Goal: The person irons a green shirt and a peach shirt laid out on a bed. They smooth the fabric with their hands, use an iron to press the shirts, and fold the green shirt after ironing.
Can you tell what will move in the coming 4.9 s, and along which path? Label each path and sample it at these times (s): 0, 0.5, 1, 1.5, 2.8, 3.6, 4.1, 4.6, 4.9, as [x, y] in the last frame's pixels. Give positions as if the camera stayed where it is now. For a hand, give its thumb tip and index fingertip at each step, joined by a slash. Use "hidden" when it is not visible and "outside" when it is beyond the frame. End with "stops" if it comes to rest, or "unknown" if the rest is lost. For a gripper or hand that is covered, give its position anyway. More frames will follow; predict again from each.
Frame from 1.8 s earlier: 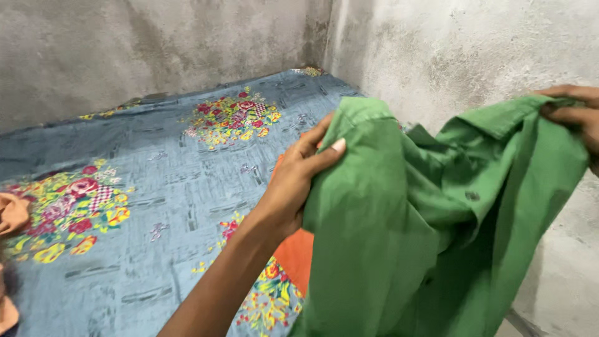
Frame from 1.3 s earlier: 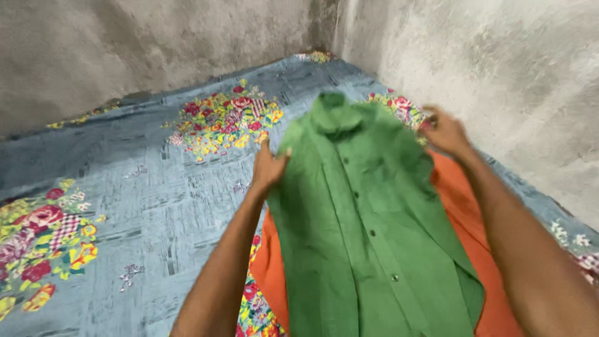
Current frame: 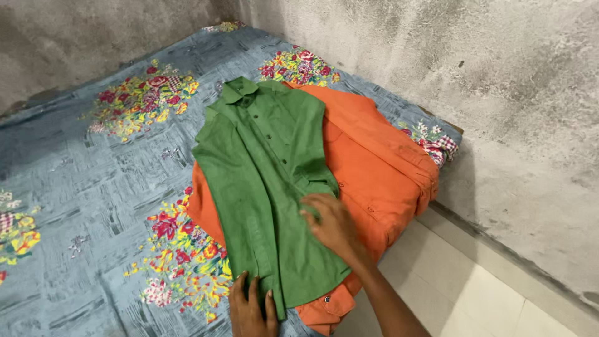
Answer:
green button-up shirt: [270, 187] [268, 189] [264, 182] [269, 187] [290, 191] [295, 189] [315, 183] [306, 186] [305, 189]
left hand: [269, 292]/[255, 276] [269, 289]/[256, 273] [274, 280]/[264, 262] [309, 248]/[298, 227] [252, 276]/[251, 259] [254, 291]/[259, 277] [319, 322]/[322, 296] [325, 297]/[321, 279] [330, 286]/[326, 269]
right hand: [307, 213]/[305, 202] [319, 204]/[321, 196] [287, 244]/[276, 233] [326, 212]/[324, 200] [414, 201]/[415, 197] [419, 197]/[420, 192] [464, 174]/[464, 169] [402, 197]/[410, 185] [386, 193]/[393, 188]

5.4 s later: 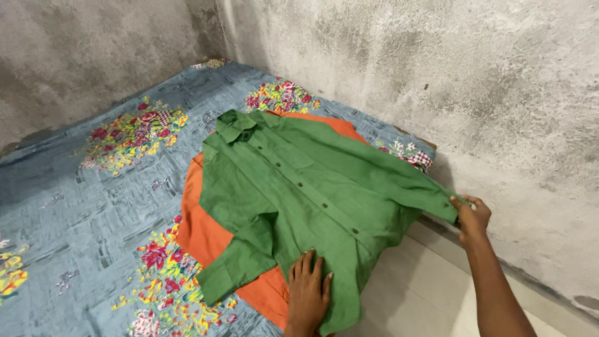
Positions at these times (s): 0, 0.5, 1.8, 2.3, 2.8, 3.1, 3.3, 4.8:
green button-up shirt: [309, 206] [310, 204] [318, 196] [313, 201] [307, 199] [311, 201] [312, 205] [301, 196]
left hand: [330, 275]/[320, 257] [326, 276]/[319, 259] [222, 205]/[206, 195] [203, 197]/[194, 194] [202, 202]/[194, 201] [202, 201]/[192, 199] [202, 204]/[194, 202] [249, 190]/[236, 178]
right hand: [452, 198]/[460, 195] [456, 206]/[459, 204] [355, 299]/[368, 284] [309, 296]/[313, 292] [308, 299]/[312, 284] [322, 302]/[318, 288] [318, 307]/[318, 297] [279, 140]/[279, 124]

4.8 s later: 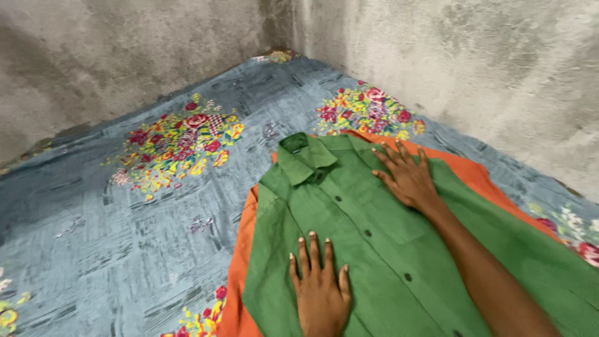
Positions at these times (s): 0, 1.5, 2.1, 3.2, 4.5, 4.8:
left hand: [344, 266]/[325, 241] [347, 268]/[330, 241] [338, 267]/[322, 240] outside [307, 233]/[288, 208] [305, 230]/[284, 206]
right hand: [378, 176]/[380, 152] [423, 154]/[420, 148] [429, 216]/[435, 187] outside outside outside

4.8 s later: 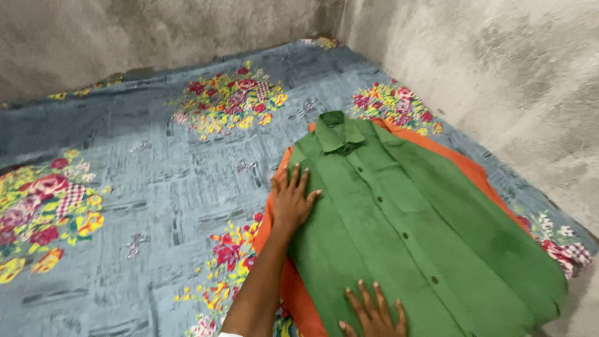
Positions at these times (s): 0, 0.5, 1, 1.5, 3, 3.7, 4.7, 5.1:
peach button-up shirt: outside outside outside outside outside [127, 320] outside outside
left hand: [321, 192]/[306, 169] [321, 195]/[311, 174] [321, 195]/[310, 174] [310, 220]/[297, 194] outside outside outside outside
right hand: [343, 319]/[352, 288] [317, 269]/[322, 242] [311, 258]/[316, 232] [316, 255]/[321, 229] outside/[194, 333] [295, 284]/[289, 277] outside outside

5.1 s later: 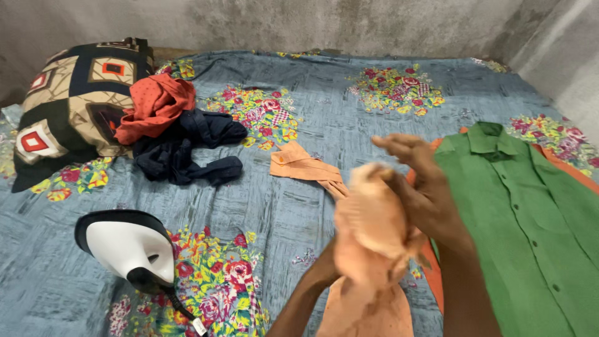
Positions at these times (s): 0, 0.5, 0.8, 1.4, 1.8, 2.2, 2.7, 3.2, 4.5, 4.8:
peach button-up shirt: [370, 248] [322, 266] [357, 248] [329, 192] [317, 206] [319, 201] [321, 199] [323, 193] [346, 192] [316, 185]
left hand: [376, 275]/[372, 245] [286, 220]/[285, 215] [245, 211]/[251, 211] [241, 104]/[220, 89] [264, 207]/[248, 194] [265, 208]/[253, 197] [263, 208]/[253, 198] [266, 169]/[260, 159] [249, 153]/[243, 155] [200, 96]/[191, 89]
right hand: [388, 178]/[381, 149] [383, 217]/[375, 207] [450, 169]/[446, 162] [407, 118]/[415, 103] [388, 205]/[395, 183] [431, 111]/[430, 99] [417, 116]/[415, 104] [307, 219]/[307, 202] [371, 198]/[369, 201] [315, 221]/[311, 213]

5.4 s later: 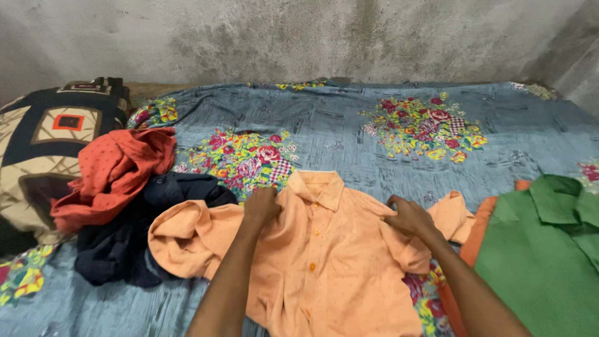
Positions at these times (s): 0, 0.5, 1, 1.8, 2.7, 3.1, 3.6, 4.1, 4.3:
peach button-up shirt: [323, 257] [335, 239] [335, 239] [337, 258] [351, 259] [342, 259] [336, 292] [338, 275] [333, 306]
left hand: [277, 202]/[273, 195] [293, 182]/[284, 150] outside outside outside outside outside outside outside
right hand: [385, 219]/[392, 206] [406, 190]/[420, 161] outside outside outside outside outside outside outside

